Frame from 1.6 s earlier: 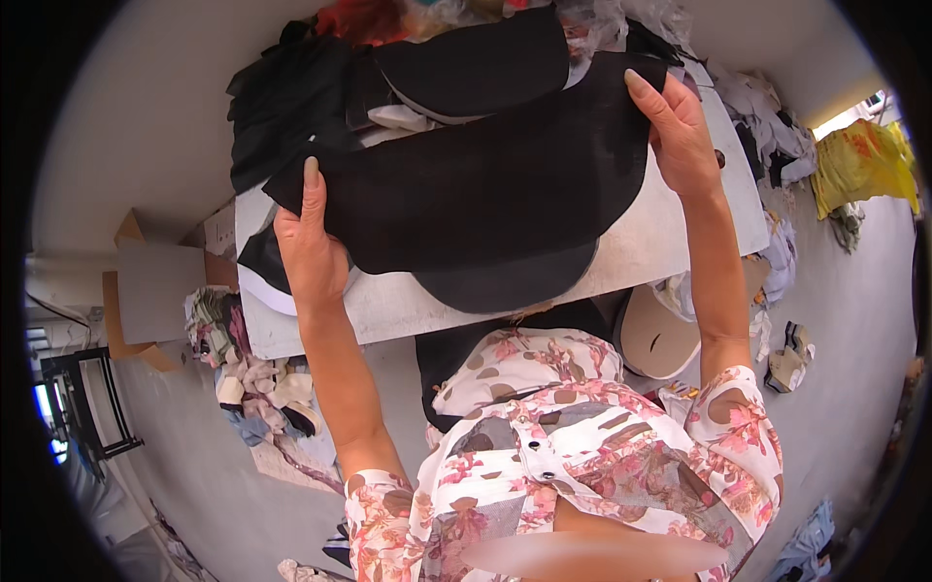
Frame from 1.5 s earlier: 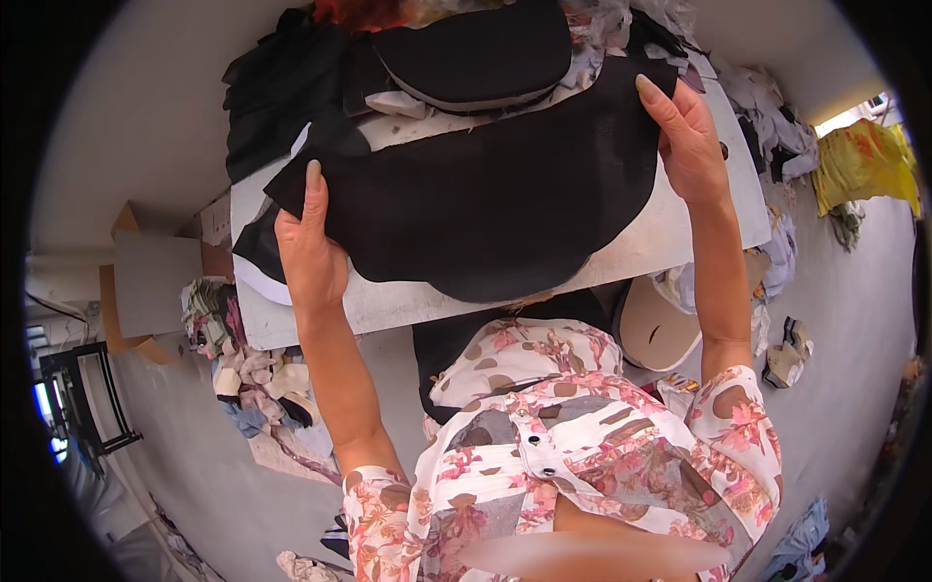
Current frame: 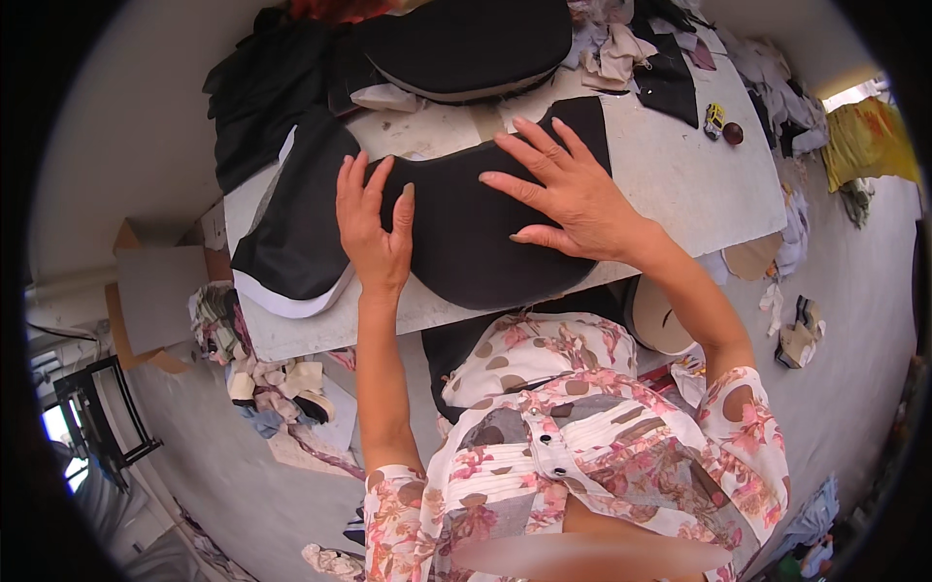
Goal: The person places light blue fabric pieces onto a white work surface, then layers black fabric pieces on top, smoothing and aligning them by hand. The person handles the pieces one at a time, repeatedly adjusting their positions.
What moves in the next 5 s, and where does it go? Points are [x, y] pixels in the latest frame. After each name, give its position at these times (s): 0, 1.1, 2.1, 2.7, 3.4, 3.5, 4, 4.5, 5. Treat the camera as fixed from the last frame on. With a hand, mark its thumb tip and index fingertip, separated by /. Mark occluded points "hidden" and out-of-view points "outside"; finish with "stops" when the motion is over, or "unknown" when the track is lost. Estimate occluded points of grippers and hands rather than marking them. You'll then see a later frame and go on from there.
sheer black fabric piece: [299, 218] [299, 218] [299, 219] [334, 40] [344, 317] [338, 316] [425, 365] [500, 238] [503, 221]
left hand: [404, 188]/[384, 164] [478, 210]/[449, 160] [284, 266]/[267, 261] [286, 269]/[259, 264] [325, 266]/[314, 248] [329, 279]/[318, 266] [312, 363]/[308, 363] [366, 196]/[382, 205] [388, 182]/[377, 202]
right hand: [528, 219]/[501, 168] [550, 196]/[541, 138] [313, 239]/[316, 236] outside [374, 289]/[333, 271] [361, 267]/[295, 248] [615, 264]/[626, 223] [606, 141]/[605, 144] [580, 129]/[597, 133]

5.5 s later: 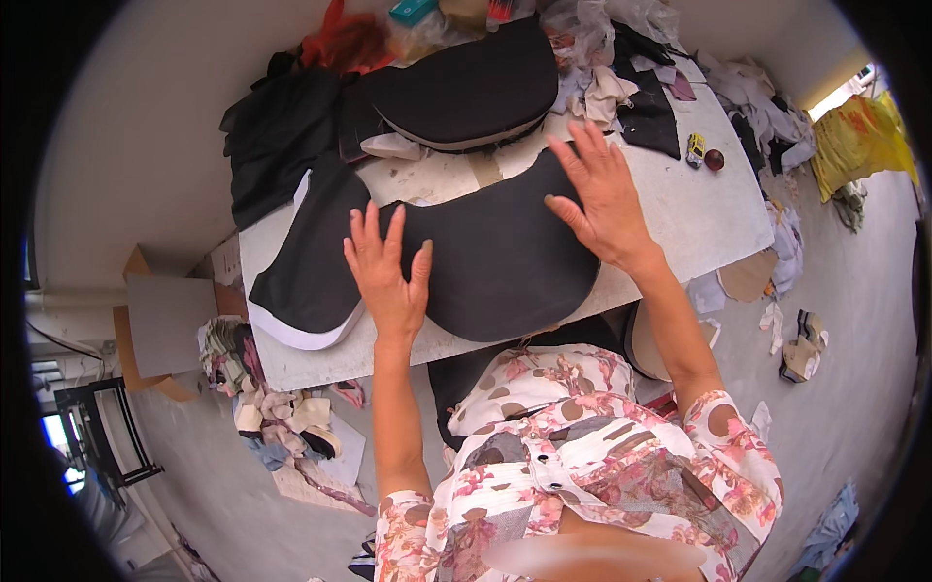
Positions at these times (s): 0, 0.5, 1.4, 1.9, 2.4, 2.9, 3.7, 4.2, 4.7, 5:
black curved fabric piece: [466, 87] [466, 87] [447, 148] [430, 133] [466, 228] [491, 262] [493, 260] [474, 261] stops
left hand: [427, 243]/[397, 211] [456, 254]/[428, 212] [389, 124]/[389, 122] [316, 148]/[318, 143] [296, 228]/[306, 209] [350, 254]/[358, 236] [391, 227]/[362, 220] [460, 247]/[431, 206] [295, 323]/[290, 320] [278, 329]/[276, 326]
right hand: [546, 197]/[553, 141] [527, 173]/[530, 143] [441, 130]/[416, 113] [545, 63]/[540, 48] [619, 95]/[606, 105] [604, 153]/[599, 163] [561, 166]/[576, 135] [538, 219]/[532, 171] [315, 301]/[314, 286] [313, 285]/[314, 282]

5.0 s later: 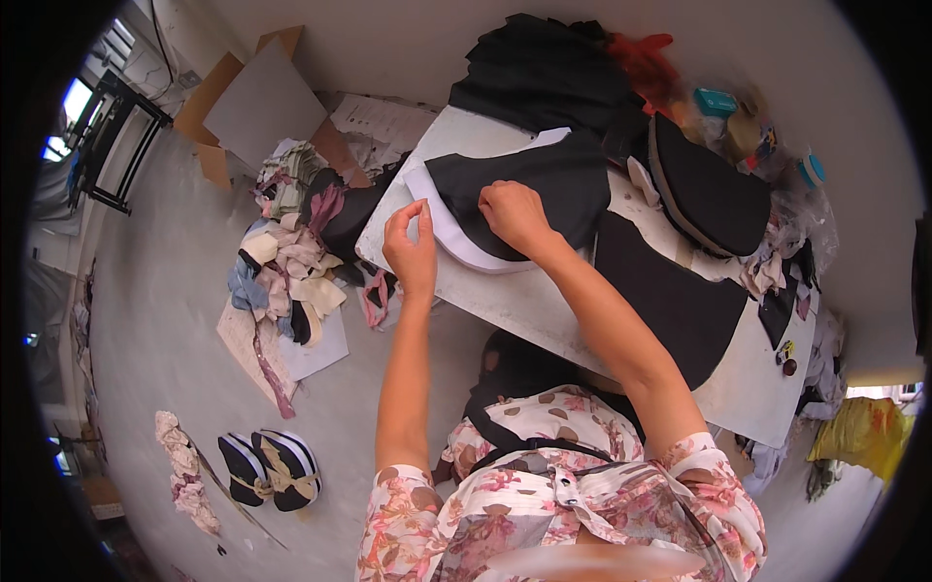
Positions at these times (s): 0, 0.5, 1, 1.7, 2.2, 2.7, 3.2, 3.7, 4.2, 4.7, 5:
sheer black fabric piece: [527, 178] [515, 200] [742, 169] [648, 304] [679, 375] [674, 320] [665, 323] [690, 325] stops
black curved fabric piece: [711, 186] [711, 186] [711, 186] [711, 186] [711, 186] [711, 186] [711, 186] [711, 186] [711, 186] [709, 190] [682, 226]
left hand: [428, 208]/[424, 204] [457, 209]/[440, 192] [449, 203]/[431, 184] [609, 255]/[608, 240] [522, 298]/[517, 286] [595, 234]/[591, 235] [597, 230]/[581, 232] [616, 259]/[616, 220] [627, 291]/[634, 244] [636, 194]/[637, 199] [661, 171]/[655, 170]
right hand: [485, 206]/[486, 204] [543, 158]/[539, 164] [799, 149]/[783, 137] [631, 291]/[637, 224] [726, 384]/[733, 371] [731, 322]/[736, 312] [717, 311]/[732, 293] [705, 316]/[733, 283] [707, 282]/[725, 262] [687, 194]/[687, 195] [691, 232]/[693, 208]

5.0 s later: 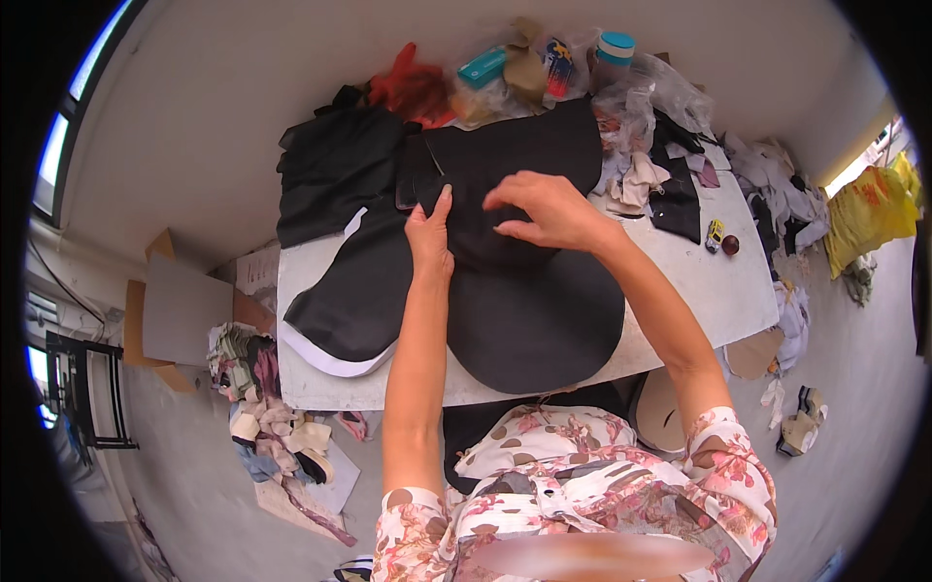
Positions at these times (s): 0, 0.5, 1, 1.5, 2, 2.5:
black curved fabric piece: [495, 221] [487, 213] [523, 283] [532, 316] stops
left hand: [448, 187]/[450, 186] [383, 204]/[383, 198] [361, 269]/[368, 249] [406, 281]/[416, 273] [433, 269]/[419, 289] [423, 269]/[407, 268]
right hand: [502, 223]/[488, 201] [587, 168]/[586, 155] [662, 184]/[644, 181] [631, 227]/[619, 230] [595, 227]/[609, 221] [594, 231]/[610, 212]

